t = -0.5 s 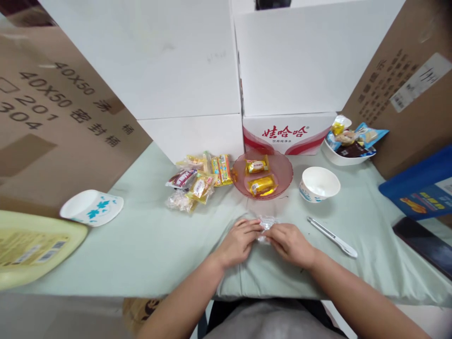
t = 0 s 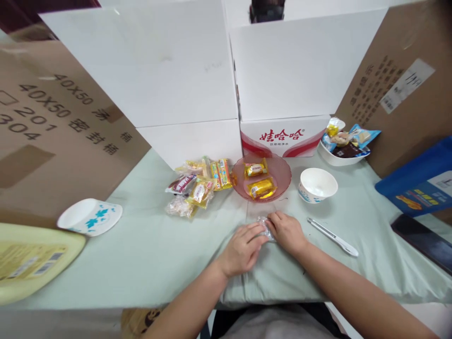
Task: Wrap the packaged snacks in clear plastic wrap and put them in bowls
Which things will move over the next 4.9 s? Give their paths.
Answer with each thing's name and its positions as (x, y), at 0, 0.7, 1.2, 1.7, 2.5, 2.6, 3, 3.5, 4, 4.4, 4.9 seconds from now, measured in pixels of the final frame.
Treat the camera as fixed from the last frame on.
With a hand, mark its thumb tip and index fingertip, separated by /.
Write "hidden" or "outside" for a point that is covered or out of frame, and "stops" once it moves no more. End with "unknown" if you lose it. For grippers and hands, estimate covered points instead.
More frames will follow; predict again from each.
clear plastic wrap sheet: (266, 228) (259, 226) (314, 173) hidden hidden hidden hidden hidden hidden hidden hidden
clear plastic wrap sheet: (201, 193) (201, 193) (201, 193) (201, 193) (253, 229) (256, 232) (253, 235) (251, 238) (248, 242) (271, 256) (266, 275)
yellow packaged snack cake: (201, 193) (201, 193) (201, 193) (201, 193) (255, 232) (257, 236) (254, 238) (256, 238) (251, 240) (285, 246) (280, 256)
white utility knife: (333, 237) (333, 237) (333, 237) (328, 235) (320, 230) (318, 233) (263, 237) (315, 234) (340, 253) stops
left hand: (258, 246)/(268, 240) (256, 240)/(263, 238) (257, 243)/(263, 243) (258, 245)/(264, 243) (243, 245)/(249, 234) (251, 255)/(254, 242) (243, 244)/(241, 232) (243, 250)/(233, 221) (228, 235)/(229, 234) (233, 266)/(239, 268) (243, 328)/(240, 321)
right hand: (267, 220)/(269, 222) (264, 231)/(257, 229) (315, 180)/(307, 178) (326, 218)/(325, 216) (319, 231)/(320, 225) (316, 234)/(317, 228) (271, 240)/(262, 232) (313, 233)/(310, 227) (265, 234)/(259, 221) (315, 265)/(310, 246) (296, 288)/(298, 288)

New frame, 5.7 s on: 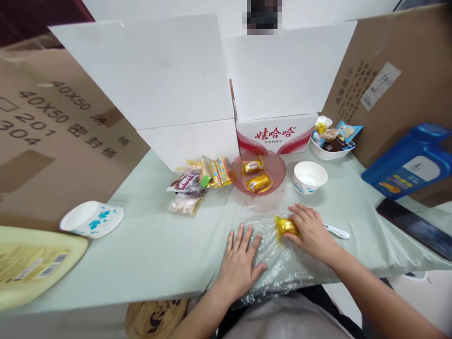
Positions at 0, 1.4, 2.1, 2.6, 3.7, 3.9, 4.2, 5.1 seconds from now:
clear plastic wrap sheet: (272, 259) (258, 250) (260, 248) (263, 244) (261, 239) (261, 236) (262, 242) (268, 241)
yellow packaged snack cake: (286, 226) (263, 176) stops
left hand: (264, 264)/(263, 235) (246, 246)/(245, 225) (217, 297)/(235, 276) (220, 248)/(219, 242) (250, 250)/(251, 229) (254, 254)/(253, 227) (239, 267)/(240, 248) (230, 243)/(231, 240)
right hand: (285, 233)/(288, 220) (268, 255)/(269, 219) (323, 303)/(300, 260) (310, 247)/(303, 247) (279, 243)/(276, 222) (275, 249)/(273, 221) (292, 264)/(285, 238) (311, 236)/(305, 234)

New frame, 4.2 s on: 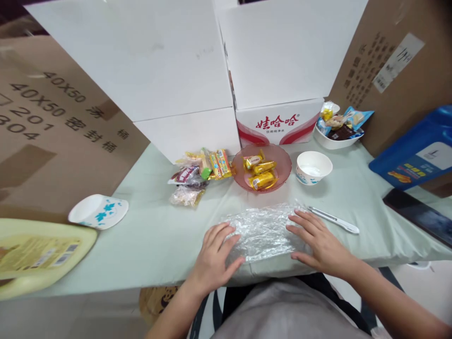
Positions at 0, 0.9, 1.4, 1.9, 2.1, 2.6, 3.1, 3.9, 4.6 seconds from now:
clear plastic wrap sheet: (263, 233) (269, 232) (266, 230) (263, 231) (280, 243) (284, 237) (277, 232) (276, 238) (274, 233)
left hand: (240, 257)/(242, 239) (231, 234)/(232, 232) (247, 236)/(244, 219) (263, 253)/(262, 235) (277, 261)/(276, 241) (280, 286)/(293, 264) (282, 290)/(288, 256) (268, 245)/(273, 237) (266, 234)/(268, 232)
right hand: (293, 254)/(286, 229) (312, 227)/(307, 225) (287, 245)/(284, 222) (303, 273)/(294, 234) (324, 270)/(309, 263) (284, 225)/(280, 225) (271, 208)/(267, 202) (268, 217)/(267, 218) (285, 261)/(278, 253)

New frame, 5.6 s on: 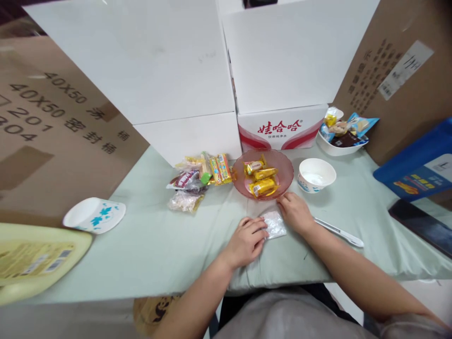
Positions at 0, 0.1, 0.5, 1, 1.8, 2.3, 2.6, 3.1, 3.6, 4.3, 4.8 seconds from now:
clear plastic wrap sheet: (220, 169) (220, 169) (220, 169) (220, 169) (221, 170) (210, 198) (266, 215) (267, 196) (264, 210) (264, 211) (259, 196)
orange-yellow striped snack pack: (220, 169) (220, 169) (220, 169) (220, 169) (221, 170) (210, 198) (265, 214) (267, 196) (263, 210) (264, 211) (265, 197)
white utility knife: (339, 233) (339, 233) (339, 233) (339, 233) (326, 229) (326, 228) (327, 227) (326, 227) (272, 217) (337, 220) (337, 220)
left hand: (263, 240)/(271, 238) (263, 239)/(270, 239) (249, 230)/(257, 230) (249, 231)/(258, 231) (221, 178)/(218, 184) (207, 213)/(198, 216) (248, 233)/(253, 229) (247, 206)/(259, 204) (252, 220)/(255, 213) (255, 215)/(257, 211) (224, 203)/(222, 198)
right hand: (276, 205)/(275, 206) (273, 213)/(271, 211) (281, 215)/(277, 217) (305, 181)/(305, 180) (322, 228)/(321, 220) (323, 228)/(321, 220) (322, 228)/(321, 220) (323, 228)/(321, 220) (276, 216)/(271, 209) (273, 212)/(272, 198) (282, 203)/(274, 201)

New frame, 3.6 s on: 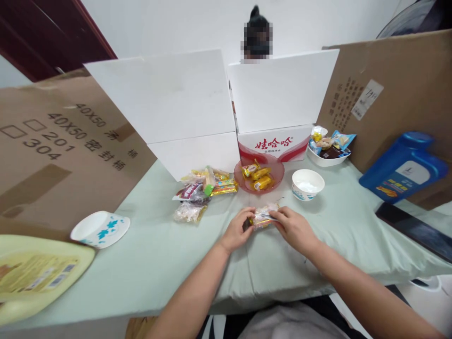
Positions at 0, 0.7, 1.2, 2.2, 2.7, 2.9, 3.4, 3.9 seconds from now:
clear plastic wrap sheet: (264, 216) (264, 217) (259, 203) (263, 228) (266, 230) (267, 232) (264, 235) (269, 247)
orange-yellow striped snack pack: (263, 217) (264, 217) (265, 203) (261, 216) (272, 196) (258, 171) (249, 179) (249, 179)
white utility knife: (272, 219) (331, 221) stops
left hand: (254, 227)/(256, 219) (256, 221)/(258, 218) (228, 211)/(226, 206) (265, 265)/(269, 261) (265, 271)/(270, 265) (260, 270)/(269, 260) (254, 235)/(257, 234) (249, 228)/(246, 211)
right hand: (276, 221)/(271, 215) (273, 217)/(271, 204) (280, 208)/(273, 206) (268, 229)/(260, 212) (276, 203)/(271, 187) (259, 183)/(262, 166) (258, 222)/(256, 219) (284, 254)/(284, 221)

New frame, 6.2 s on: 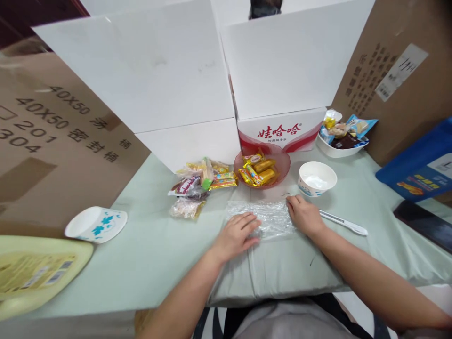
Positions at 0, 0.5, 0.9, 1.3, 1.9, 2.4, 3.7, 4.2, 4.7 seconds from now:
clear plastic wrap sheet: (263, 219) (264, 221) (264, 222) (274, 218) (270, 225) (266, 224) (270, 239) (268, 234) (268, 227)
left hand: (253, 236)/(256, 224) (257, 244)/(257, 215) (253, 253)/(250, 230) (238, 239)/(241, 242) (237, 219)/(235, 213) (229, 213)/(229, 210) (264, 272)/(275, 266) (264, 273)/(277, 252) (262, 261)/(265, 244)
right hand: (289, 202)/(288, 200) (271, 228)/(267, 207) (283, 236)/(277, 210) (318, 239)/(309, 236) (309, 219)/(305, 214) (309, 222)/(306, 215) (275, 227)/(267, 230) (261, 214)/(261, 216) (268, 206)/(268, 208)

